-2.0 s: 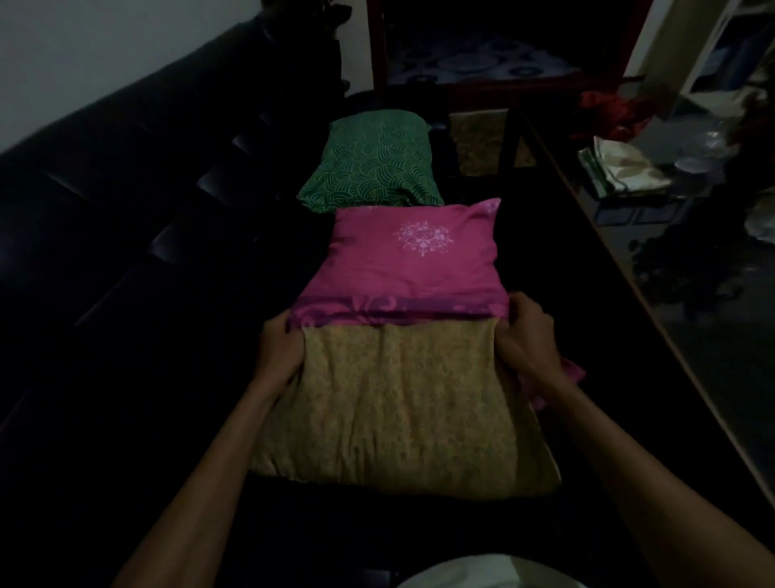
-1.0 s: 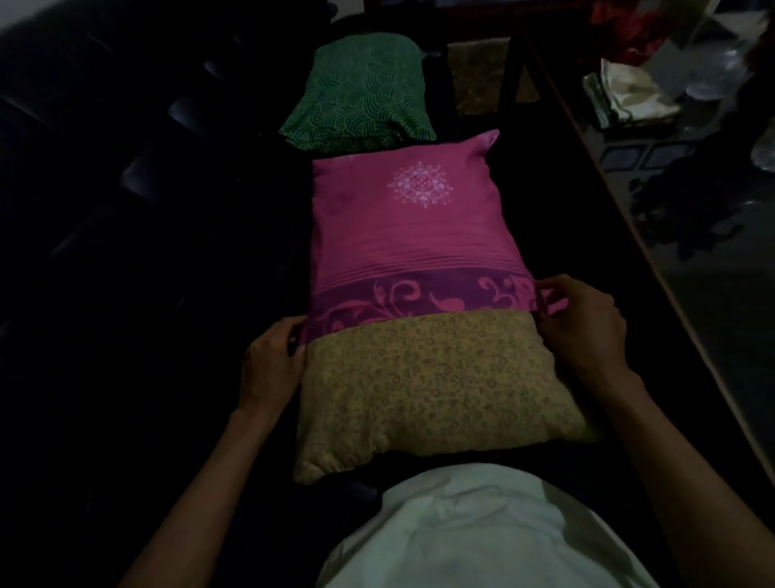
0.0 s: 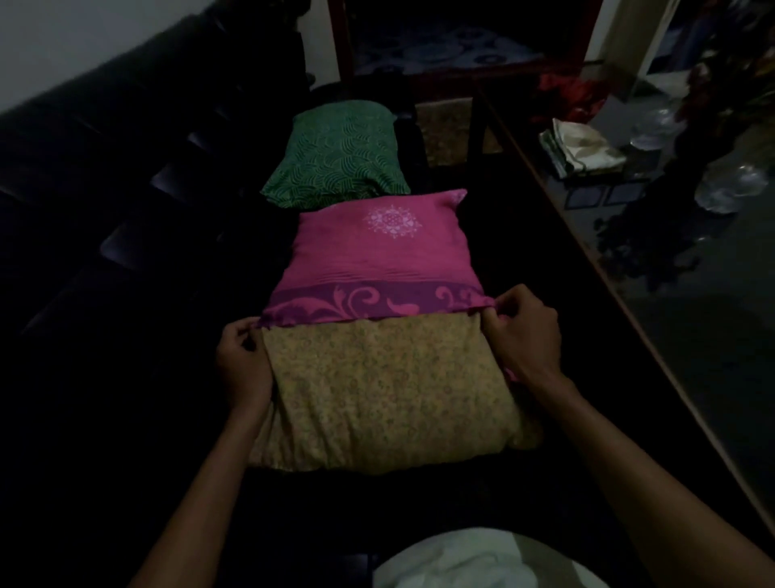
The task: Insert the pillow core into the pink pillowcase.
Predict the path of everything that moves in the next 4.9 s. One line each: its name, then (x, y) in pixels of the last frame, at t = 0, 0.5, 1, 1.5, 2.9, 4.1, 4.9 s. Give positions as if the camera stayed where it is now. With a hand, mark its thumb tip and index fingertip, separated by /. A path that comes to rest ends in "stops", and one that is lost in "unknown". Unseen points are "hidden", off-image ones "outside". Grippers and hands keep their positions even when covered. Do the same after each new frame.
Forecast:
pink pillowcase: (379, 264) (376, 276) (372, 257) (435, 237) (378, 281) (373, 257) (395, 258)
yellow floral pillow core: (387, 386) (393, 401) (365, 372) (345, 312) (378, 400) (424, 337) (486, 334)
left hand: (258, 332)/(258, 324) (450, 411)/(409, 327) (378, 310)/(390, 303) (337, 219)/(346, 211) (399, 454)/(356, 362) (372, 420)/(339, 306) (368, 341)/(382, 311)
right hand: (485, 306)/(495, 309) (481, 340)/(479, 328) (456, 306)/(462, 287) (450, 309)/(466, 278) (445, 453)/(460, 382) (423, 422)/(422, 400) (399, 416)/(411, 403)

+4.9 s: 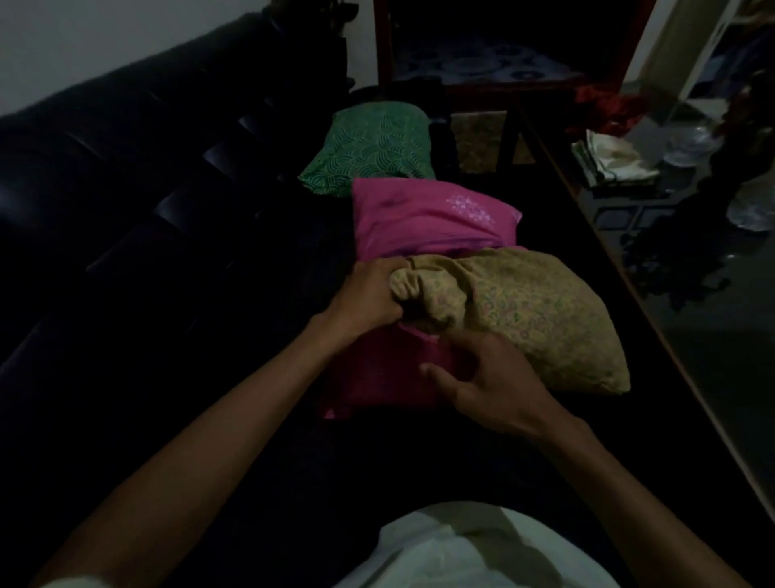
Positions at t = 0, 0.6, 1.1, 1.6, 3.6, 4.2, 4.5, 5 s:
pink pillowcase: (430, 228) (426, 241) (417, 239) (418, 244) (415, 263) (427, 261) (439, 273) (436, 264)
yellow floral pillow core: (509, 309) (499, 307) (495, 300) (492, 318) (455, 352) (421, 341) (419, 342) (467, 340)
left hand: (396, 307)/(411, 282) (386, 357)/(357, 334) (403, 372)/(388, 342) (385, 398)/(366, 376) (488, 439)/(490, 419) (531, 427)/(530, 426) (513, 407)/(531, 408) (511, 336)/(478, 276)
right hand: (423, 367)/(433, 360) (428, 368)/(428, 357) (414, 363)/(432, 353) (388, 339)/(388, 304) (399, 333)/(398, 307) (455, 339)/(472, 301) (481, 360)/(500, 294) (545, 400)/(550, 336)

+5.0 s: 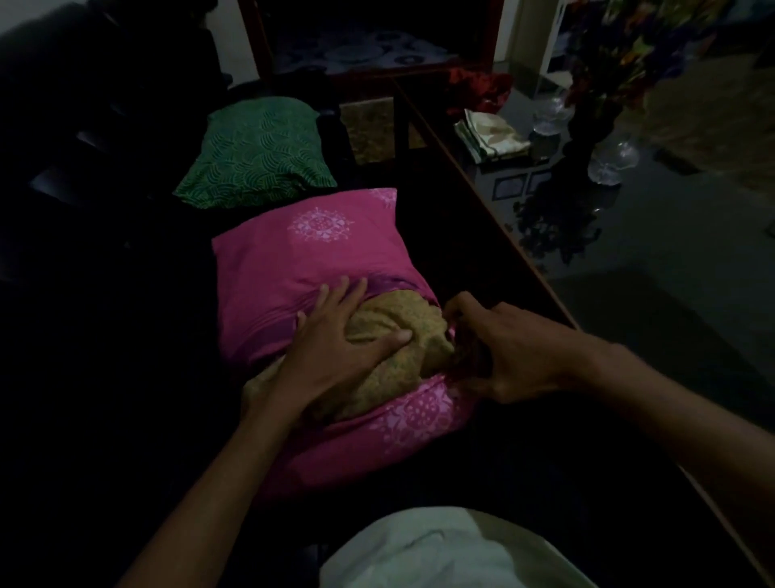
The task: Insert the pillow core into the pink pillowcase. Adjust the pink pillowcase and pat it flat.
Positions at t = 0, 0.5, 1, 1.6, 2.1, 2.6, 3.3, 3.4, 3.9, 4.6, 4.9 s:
pink pillowcase: (321, 273) (340, 258) (328, 261) (316, 285) (297, 258) (290, 259) (299, 255) (297, 258) (296, 268) (310, 288) (303, 284)
yellow floral pillow core: (369, 346) (357, 327) (343, 316) (340, 239) (335, 284) (303, 296) (286, 290) (272, 292) (307, 275) (298, 307) hidden
left hand: (407, 334)/(371, 275) (361, 309)/(332, 249) (407, 306)/(416, 299) (345, 246)/(347, 235) (374, 295)/(380, 264) (365, 291)/(377, 275) (357, 270)/(373, 259) (360, 264)/(368, 250) (321, 292)/(311, 290) (293, 327)/(289, 316) (291, 263)/(282, 266)
right hand: (452, 388)/(447, 323) (469, 372)/(450, 317) (417, 306)/(428, 303) (365, 235)/(373, 228) (408, 314)/(399, 288) (402, 281)/(395, 274) (375, 256)/(375, 251) (346, 245)/(346, 240) (375, 258)/(375, 251) (344, 292)/(350, 279) (330, 290)/(333, 284)

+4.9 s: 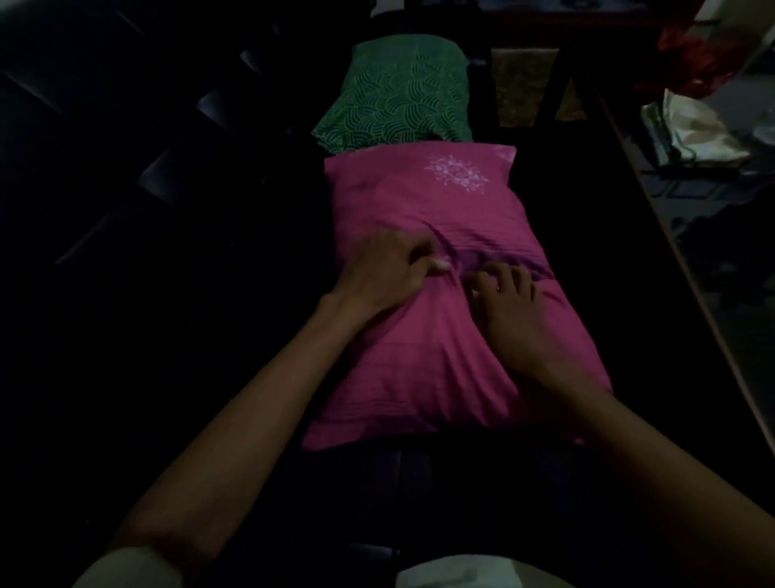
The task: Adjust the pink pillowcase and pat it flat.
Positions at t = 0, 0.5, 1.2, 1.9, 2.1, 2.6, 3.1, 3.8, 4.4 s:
pink pillowcase: (446, 285) (444, 273) (443, 264) (447, 271) (447, 267) (448, 273) (433, 292) (422, 294) (427, 285)
left hand: (446, 263)/(431, 262) (357, 339)/(347, 319) (391, 256)/(387, 267) (361, 313)/(356, 325) (357, 321)/(352, 333) (393, 363)/(370, 367) (325, 383)/(324, 371) (334, 311)/(337, 298) (357, 273)/(352, 270)
right hand: (471, 298)/(471, 288) (402, 322)/(413, 305) (424, 273)/(441, 297) (404, 283)/(419, 281) (424, 250)/(420, 249) (410, 283)/(404, 281) (386, 293)/(390, 294) (390, 252)/(393, 248) (422, 255)/(413, 247)

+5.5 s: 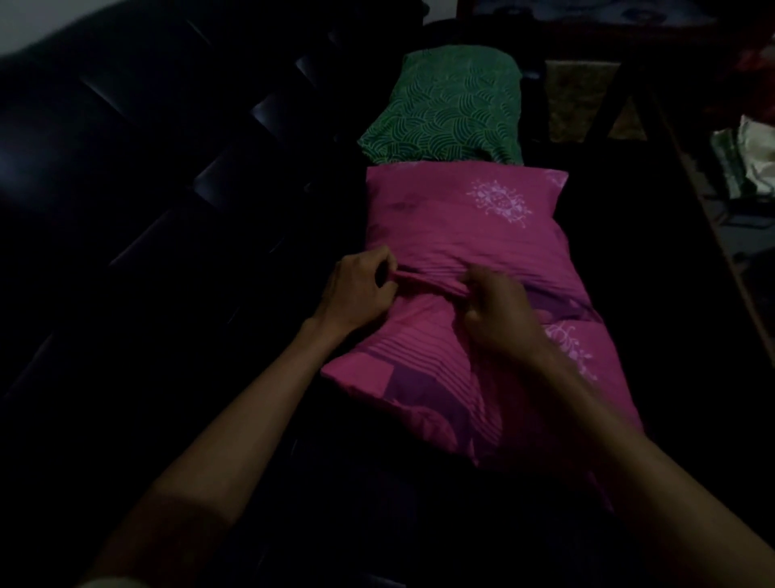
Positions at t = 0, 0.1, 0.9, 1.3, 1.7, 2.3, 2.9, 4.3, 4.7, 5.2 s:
pink pillowcase: (472, 303) (471, 305) (483, 309) (478, 317) (446, 314) (426, 308) (423, 312) (427, 308) (413, 301) (410, 304)
left hand: (397, 284)/(392, 278) (393, 285)/(392, 277) (426, 350)/(389, 360) (383, 412)/(372, 404) (295, 345)/(300, 331) (275, 325)/(263, 334) (381, 307)/(371, 277) (450, 338)/(418, 302) (378, 306)/(394, 277) (392, 426)/(388, 423)
right hand: (462, 300)/(454, 288) (454, 302)/(462, 302) (474, 322)/(464, 282) (445, 327)/(456, 322) (411, 291)/(445, 307) (423, 270)/(448, 269) (409, 273)/(437, 277) (486, 294)/(486, 289) (457, 308)/(472, 299) (455, 303)/(476, 300)

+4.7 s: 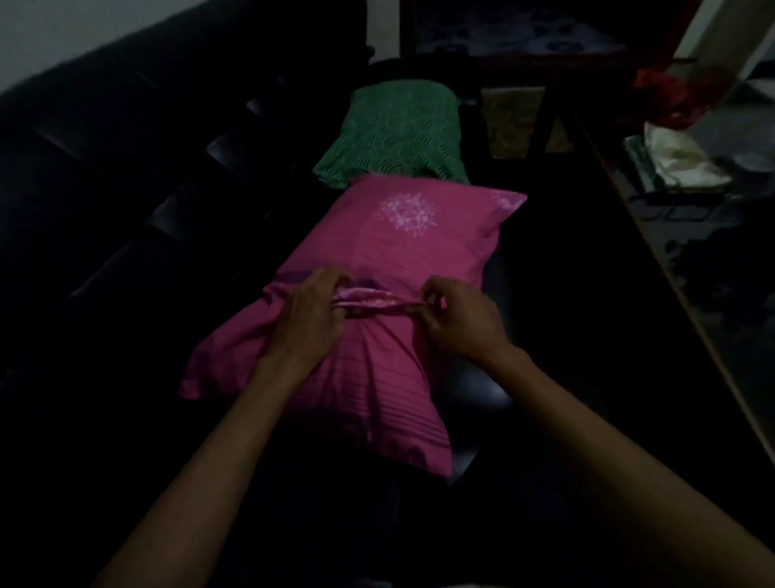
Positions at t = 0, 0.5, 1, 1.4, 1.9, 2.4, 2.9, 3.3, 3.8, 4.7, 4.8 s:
pink pillowcase: (369, 303) (366, 305) (368, 311) (365, 310) (365, 308) (369, 305) (398, 296) stops
left hand: (338, 310)/(349, 283) (359, 421)/(356, 419) (322, 423)/(325, 425) (348, 437)/(343, 443) (317, 417)/(314, 421) (375, 407)/(366, 399) (442, 332)/(428, 352) (422, 329)/(420, 341) (409, 363)/(407, 353) (410, 422)/(405, 416) (406, 422)/(404, 418)
right hand: (411, 305)/(424, 296) (408, 300)/(428, 296) (409, 362)/(413, 364) (409, 345)/(413, 348) (412, 349)/(422, 361) (435, 382)/(421, 396) (481, 342)/(472, 335) (475, 353)/(466, 349) (459, 356)/(452, 354) (465, 387)/(460, 400) (466, 390)/(460, 395)

